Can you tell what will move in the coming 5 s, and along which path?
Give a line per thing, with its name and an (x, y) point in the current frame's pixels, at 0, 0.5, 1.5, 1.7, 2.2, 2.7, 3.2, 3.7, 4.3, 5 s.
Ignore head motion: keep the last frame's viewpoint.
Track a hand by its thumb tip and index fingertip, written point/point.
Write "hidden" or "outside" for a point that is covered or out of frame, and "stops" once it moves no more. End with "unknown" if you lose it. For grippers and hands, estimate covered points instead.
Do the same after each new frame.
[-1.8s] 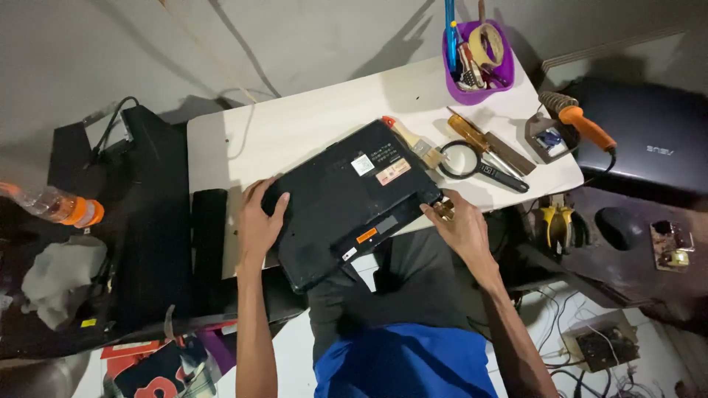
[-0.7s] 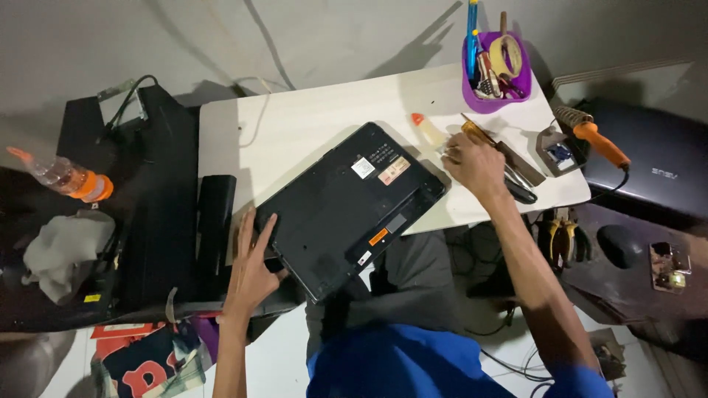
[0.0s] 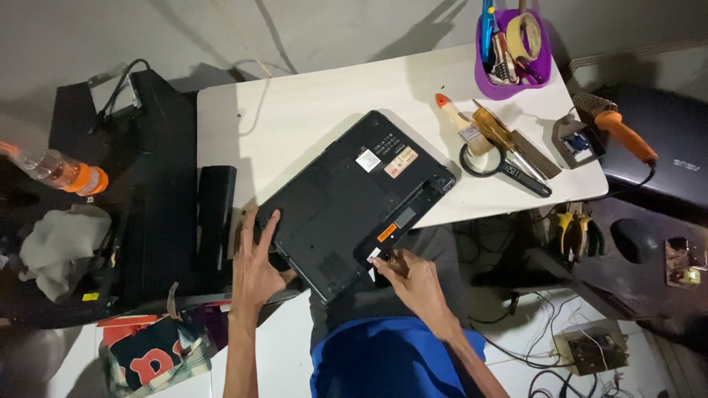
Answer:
black laptop with stickers: (353, 205) (359, 209) (355, 170) (359, 161) (364, 154) stops
small brown-handled screwdriver: hidden hidden (418, 245) (429, 231) (441, 225) (417, 203) (389, 177) (388, 177) (379, 187) (364, 183)
left hand: (290, 265)/(280, 208) (314, 265)/(287, 229) (331, 256)/(296, 226) (338, 250)/(303, 223) (328, 248)/(309, 221) (305, 237)/(313, 221) (369, 195)/(372, 187) (368, 198)/(372, 192) (371, 205)/(372, 199) (369, 206)/(365, 209)
right hand: (381, 266)/(390, 275) (381, 298)/(396, 262) (397, 264)/(410, 227) (407, 249)/(421, 216) (421, 237)/(432, 214) (455, 199)/(447, 201) (373, 187)/(376, 174) (372, 189)/(375, 174) (361, 198)/(373, 189) (366, 174)/(370, 204)

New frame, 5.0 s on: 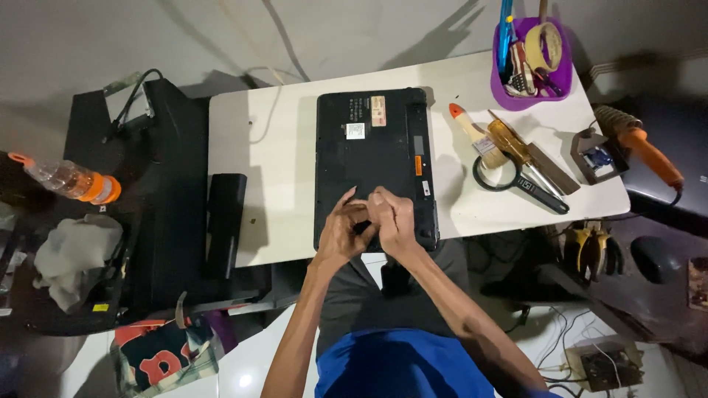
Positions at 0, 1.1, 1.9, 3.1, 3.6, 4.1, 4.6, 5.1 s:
left hand: (379, 222)/(375, 225) (385, 223)/(382, 221) (387, 218)/(383, 221) (384, 218)/(383, 214) (383, 219)/(380, 217) (382, 220)/(379, 218) (384, 218)/(385, 214) (381, 215)/(383, 209)
right hand: (377, 193)/(380, 222) (372, 206)/(371, 198) (385, 206)/(377, 184) (376, 205)/(376, 200) (377, 206)/(377, 193) (374, 210)/(377, 189) (381, 204)/(378, 183) (382, 201)/(377, 177)

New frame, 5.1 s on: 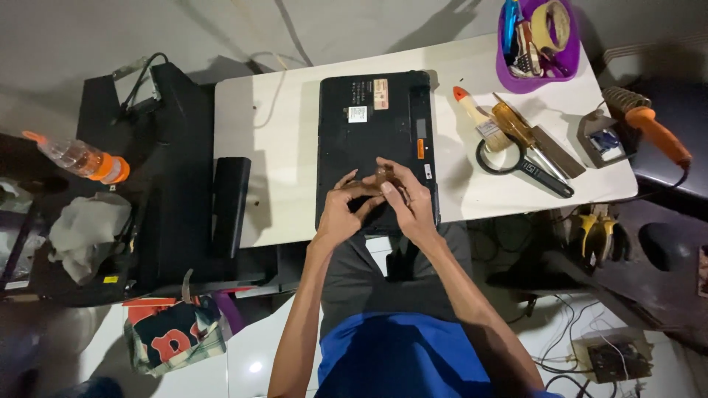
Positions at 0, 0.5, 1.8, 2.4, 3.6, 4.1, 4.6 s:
small brown-handled screwdriver: (383, 176) (384, 179) (404, 183) (416, 174) (520, 173) (503, 187) (425, 156)
left hand: (381, 199)/(384, 193) (382, 201)/(382, 195) (323, 177)/(329, 164) (384, 199)/(380, 195) (379, 173)/(377, 155) (378, 143)/(375, 121) (374, 138)/(372, 137)
right hand: (381, 183)/(377, 159) (384, 186)/(377, 168) (397, 188)/(400, 177) (410, 178)/(413, 163) (511, 170)/(515, 170) (486, 182)/(489, 183) (416, 157)/(422, 152)

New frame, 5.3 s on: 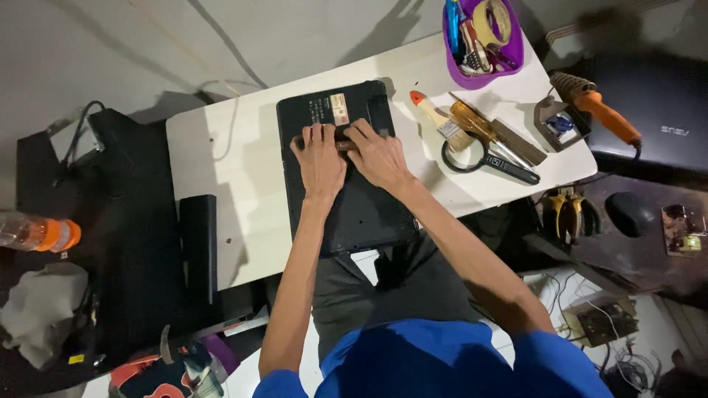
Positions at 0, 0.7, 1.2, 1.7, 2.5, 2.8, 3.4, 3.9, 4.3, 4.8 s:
small brown-handled screwdriver: (344, 145) (346, 146) (346, 147) (347, 141) (426, 144) (431, 154) stops
left hand: (337, 152)/(333, 138) (335, 144)/(330, 140) (335, 142)/(332, 139) (335, 146)/(340, 135) (337, 145)/(347, 135) (330, 140)/(351, 137) (327, 145)/(352, 136) (368, 141)/(352, 134) (345, 136)/(357, 136) (345, 151)/(364, 144)
right hand: (351, 151)/(348, 136) (348, 145)/(347, 136) (353, 151)/(354, 136) (354, 144)/(352, 132) (422, 133)/(407, 139) (417, 143)/(405, 146) (435, 140)/(418, 145) (430, 141)/(413, 145) (422, 143)/(412, 147) (418, 145)/(410, 147)

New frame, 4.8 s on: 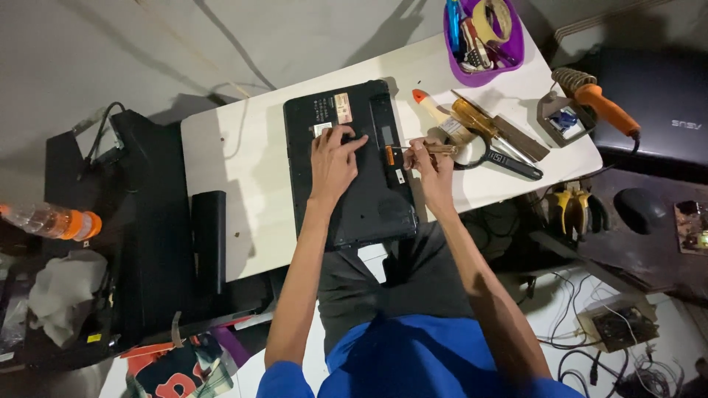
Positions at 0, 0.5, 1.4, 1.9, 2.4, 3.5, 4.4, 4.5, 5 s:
small brown-handled screwdriver: (431, 148) (432, 149) (431, 148) (428, 148) (423, 138) (374, 108) (361, 104) (354, 104) (354, 101)
left hand: (348, 149)/(367, 141) (350, 147)/(367, 138) (349, 153)/(366, 137) (356, 140)/(345, 145) (345, 146)/(355, 135) (347, 147)/(345, 128) (340, 140)/(344, 135) (341, 138)/(343, 135) (343, 134)/(345, 134)
right hand: (418, 142)/(411, 144) (417, 142)/(410, 144) (417, 141)/(409, 144) (410, 147)/(410, 143) (401, 138)/(400, 136) (357, 120)/(370, 108) (353, 106)/(346, 84) (352, 112)/(338, 86) (352, 100)/(339, 80)

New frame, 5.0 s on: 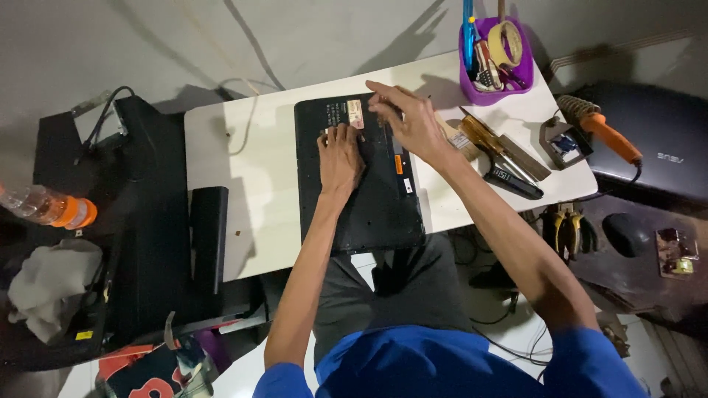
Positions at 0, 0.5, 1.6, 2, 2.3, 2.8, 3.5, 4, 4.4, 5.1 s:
small brown-handled screwdriver: (377, 106) (390, 105) (395, 116) (400, 158) (408, 160) (410, 162) (412, 166) (413, 165) (408, 165) (386, 161)
left hand: (357, 139)/(358, 139) (352, 150)/(355, 139) (355, 144)/(355, 129) (381, 151)/(382, 138) (385, 152)/(383, 148) (398, 163)/(376, 162) (394, 160)/(369, 165) (382, 155)/(376, 153) (383, 154)/(375, 155) (390, 158)/(366, 157)
right hand: (375, 105)/(364, 85) (385, 110)/(381, 77) (391, 131)/(392, 133) (390, 157)/(391, 147) (392, 160)/(396, 150) (398, 158)/(401, 155) (400, 163)/(399, 166) (396, 162)/(396, 162) (395, 162)/(396, 165) (406, 162)/(406, 162)

